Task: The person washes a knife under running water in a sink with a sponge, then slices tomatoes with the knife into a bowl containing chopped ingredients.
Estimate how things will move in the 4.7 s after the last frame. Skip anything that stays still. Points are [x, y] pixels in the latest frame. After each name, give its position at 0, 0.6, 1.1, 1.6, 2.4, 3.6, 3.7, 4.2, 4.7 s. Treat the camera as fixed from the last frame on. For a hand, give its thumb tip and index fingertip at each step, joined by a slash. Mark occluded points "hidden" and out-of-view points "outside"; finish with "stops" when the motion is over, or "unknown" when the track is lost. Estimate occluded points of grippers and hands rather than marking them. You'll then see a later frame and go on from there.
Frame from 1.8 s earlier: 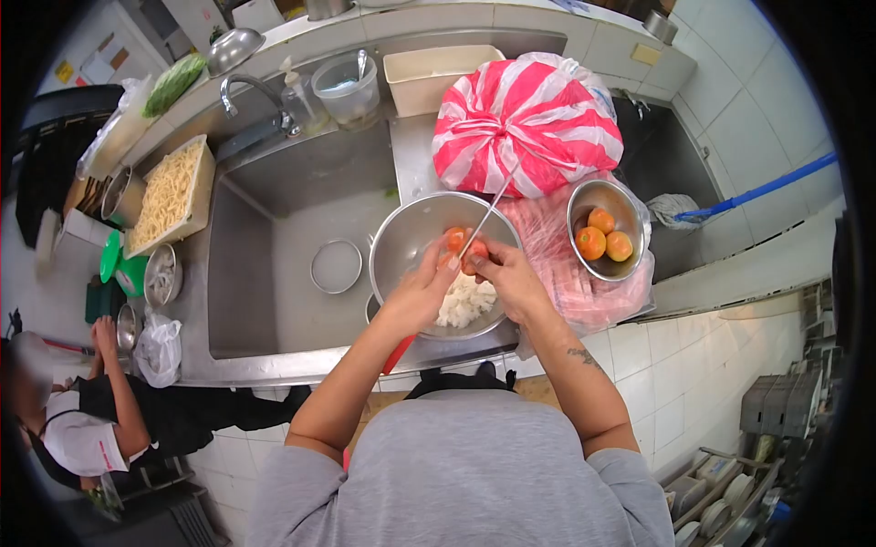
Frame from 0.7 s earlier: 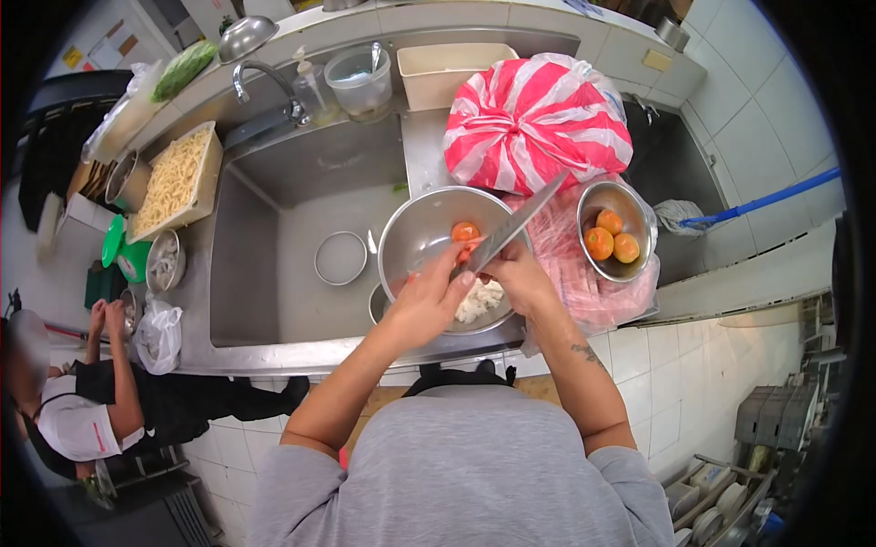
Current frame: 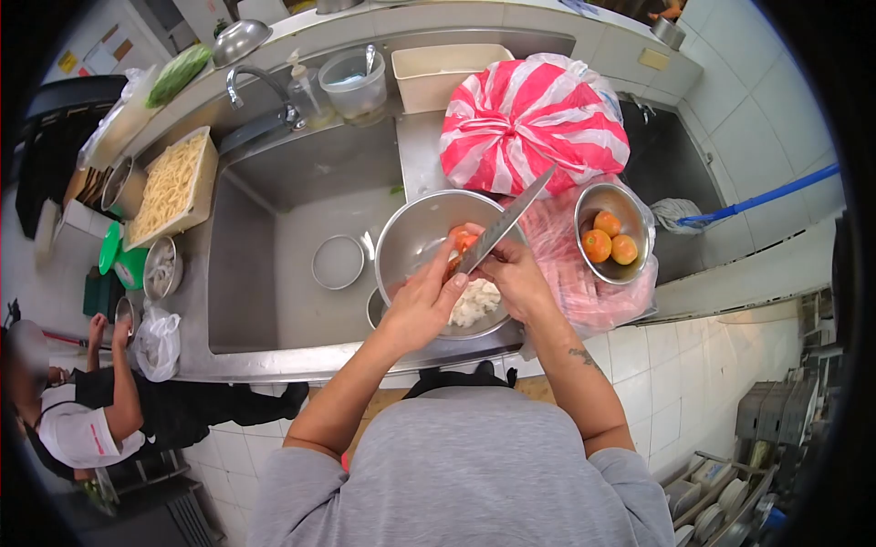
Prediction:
red-handled kitchen knife: [475, 256] [481, 255] [483, 255] [473, 252] [468, 256] [456, 249] [459, 257] [480, 251] [456, 251]
left hand: [462, 277]/[448, 238] [468, 278]/[452, 241] [468, 276]/[455, 248] [460, 265]/[449, 245] [458, 275]/[447, 252] [449, 248]/[455, 248] [453, 256]/[455, 245] [470, 269]/[456, 252] [448, 255]/[452, 252]

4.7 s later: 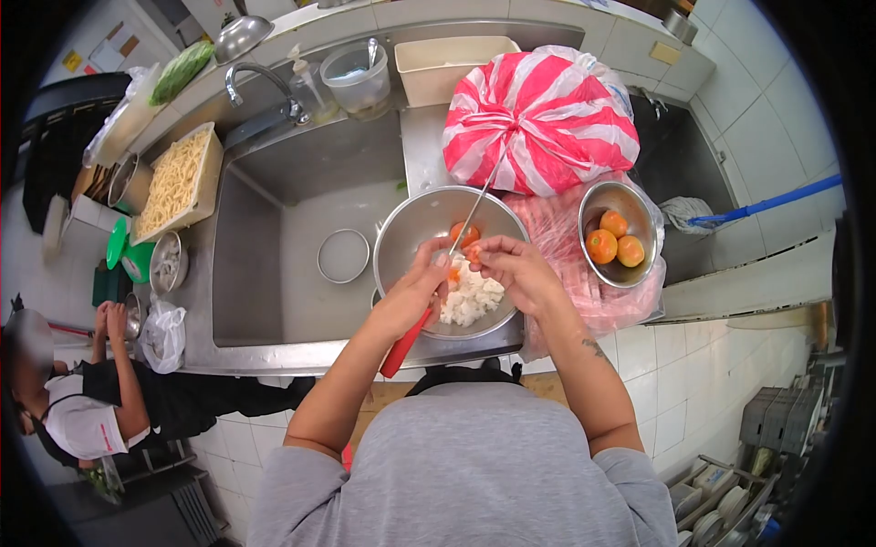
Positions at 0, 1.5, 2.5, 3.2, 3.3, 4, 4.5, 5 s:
red-handled kitchen knife: [453, 250] [462, 256] [449, 249] [446, 251] [439, 250] [435, 240] [437, 240] [443, 244]
tomato half: [475, 253] [449, 251] [449, 242] [445, 254] [448, 258] [459, 234] [443, 227] [447, 232]
left hand: [444, 256]/[450, 251] [452, 276]/[436, 247] [438, 266]/[433, 237] [436, 260]/[435, 252] [425, 251]/[437, 256] [418, 254]/[428, 257] [425, 250]/[431, 231] [433, 259]/[431, 243]
right hand: [485, 255]/[474, 241] [452, 260]/[446, 233] [454, 244]/[445, 231] [450, 258]/[437, 249] [457, 254]/[443, 245] [474, 230]/[462, 222] [447, 233]/[446, 206] [449, 249]/[445, 209]

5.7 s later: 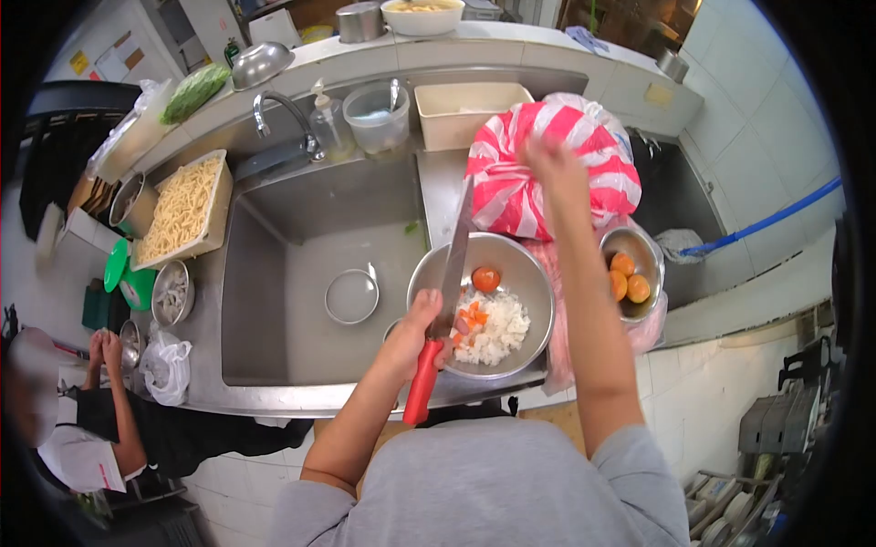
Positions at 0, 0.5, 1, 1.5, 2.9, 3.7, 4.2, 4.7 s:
red-handled kitchen knife: [448, 298] [431, 281] [432, 285] [500, 303] [503, 291] [472, 283] [451, 276] [450, 284]
tomato half: [486, 279] [477, 280] [479, 294] [502, 306] [493, 291] [476, 291] hidden hidden
left hand: [432, 289]/[456, 306] [414, 276]/[437, 287] [426, 289]/[438, 290] [491, 321]/[483, 296] [496, 307]/[492, 283] [463, 289]/[459, 282] [443, 279]/[460, 286] [445, 289]/[457, 296]
right hand: [529, 147]/[528, 143] [487, 270]/[478, 265] [482, 301]/[473, 288] [508, 300]/[495, 295] [491, 284]/[474, 279] [487, 299]/[482, 285] [489, 307]/[480, 284] [492, 306]/[482, 286]

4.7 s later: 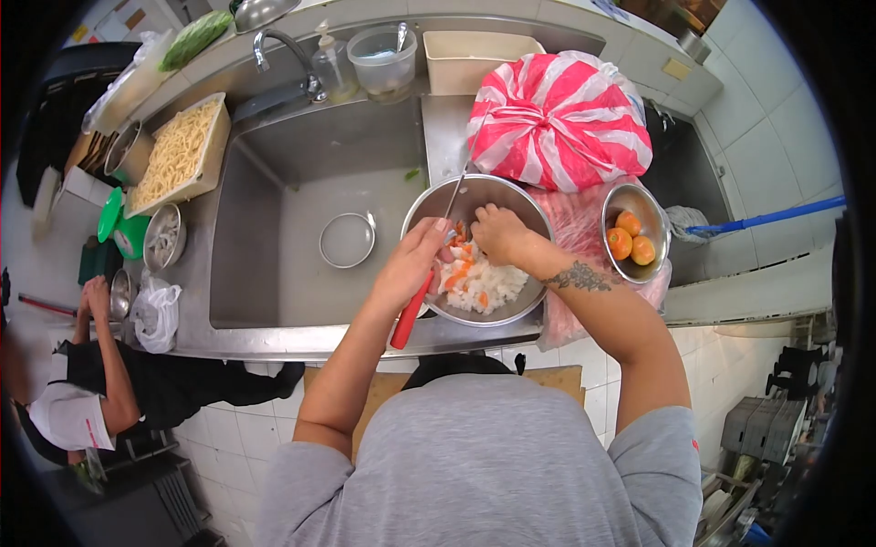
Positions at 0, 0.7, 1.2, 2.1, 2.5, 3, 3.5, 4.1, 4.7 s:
red-handled kitchen knife: [446, 219] [469, 231] [488, 246] [491, 249] [477, 225] [487, 242] [483, 230] [479, 220] [489, 226]
tomato half: hidden [487, 235] [477, 232] [481, 235] [462, 231] [476, 226] [475, 218] [463, 224] [470, 221]
left hand: [440, 223]/[453, 233] [457, 221]/[480, 242] [477, 267]/[457, 229] [481, 263]/[464, 232] [472, 238]/[452, 215] [485, 257]/[461, 214] [475, 244]/[456, 215] [475, 230]/[455, 211] [483, 238]/[465, 214]
right hand: [491, 252]/[481, 231] [490, 237]/[486, 225] [485, 246]/[476, 240] [488, 251]/[476, 242] [467, 266]/[457, 264] [484, 237]/[472, 233] [488, 226]/[475, 227] [475, 235]/[467, 245] [479, 229]/[470, 227]

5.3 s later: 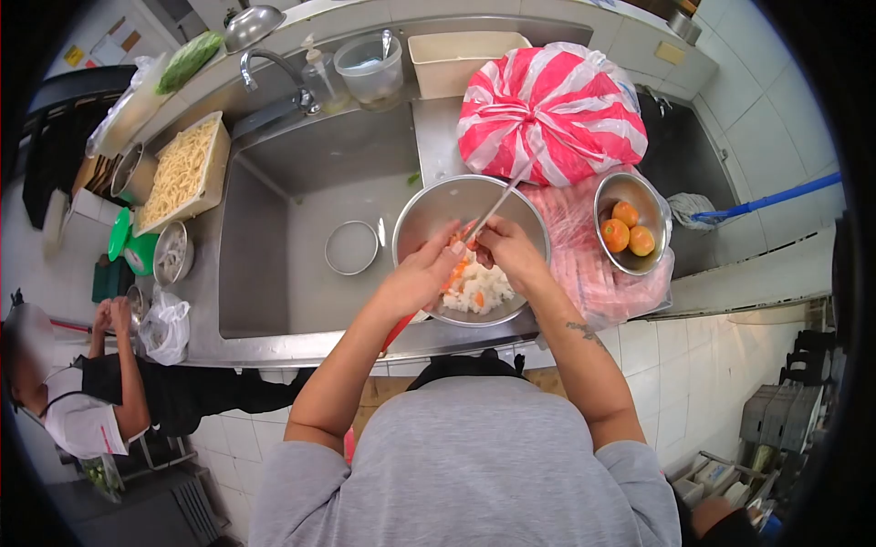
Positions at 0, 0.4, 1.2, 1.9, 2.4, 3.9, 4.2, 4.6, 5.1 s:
red-handled kitchen knife: [469, 237] [468, 234] [469, 221] [472, 216] [449, 209] [481, 239] [487, 221] [465, 206] [432, 202]
tomato half: [467, 235] [462, 226] [459, 213] [456, 219] [443, 248] [467, 234] [471, 223] hidden hidden
left hand: [459, 244]/[455, 229] [462, 244]/[454, 228] [465, 232]/[452, 209] [471, 222]/[456, 213] [442, 213]/[442, 215] [474, 250]/[465, 232] [484, 227]/[468, 220] [475, 201]/[464, 206] [429, 200]/[432, 212]
right hand: [478, 235]/[468, 237] [469, 236]/[455, 228] [475, 222]/[457, 215] [476, 231]/[465, 231] [452, 244]/[445, 236] [479, 241]/[466, 236] [482, 225]/[473, 222] [468, 234]/[468, 231] [454, 232]/[458, 226]

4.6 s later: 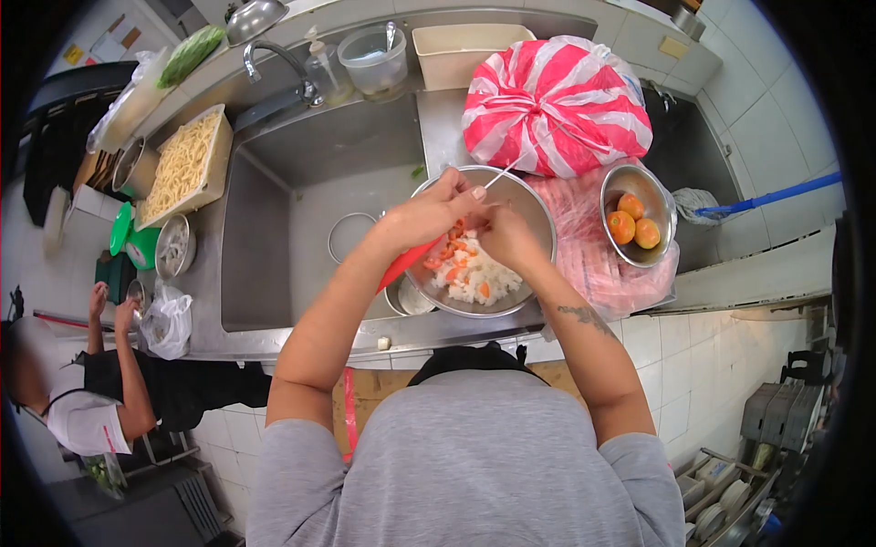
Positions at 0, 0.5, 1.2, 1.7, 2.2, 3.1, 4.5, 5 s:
red-handled kitchen knife: [472, 196] [439, 192] [476, 217] [472, 208] [489, 213] [481, 200] [451, 199] [473, 201]
left hand: [483, 190]/[470, 195] [436, 189]/[439, 202] [468, 229]/[457, 204] [468, 209]/[458, 213] [483, 225]/[470, 210] [474, 197]/[472, 192] [443, 202]/[443, 201] [470, 205]/[458, 185]
right hand: [474, 225]/[474, 222] [460, 223]/[463, 216] [470, 222]/[462, 224] [474, 228]/[459, 230] [477, 224]/[472, 230] [484, 203]/[473, 207] [438, 255]/[446, 244] [477, 214]/[474, 211]

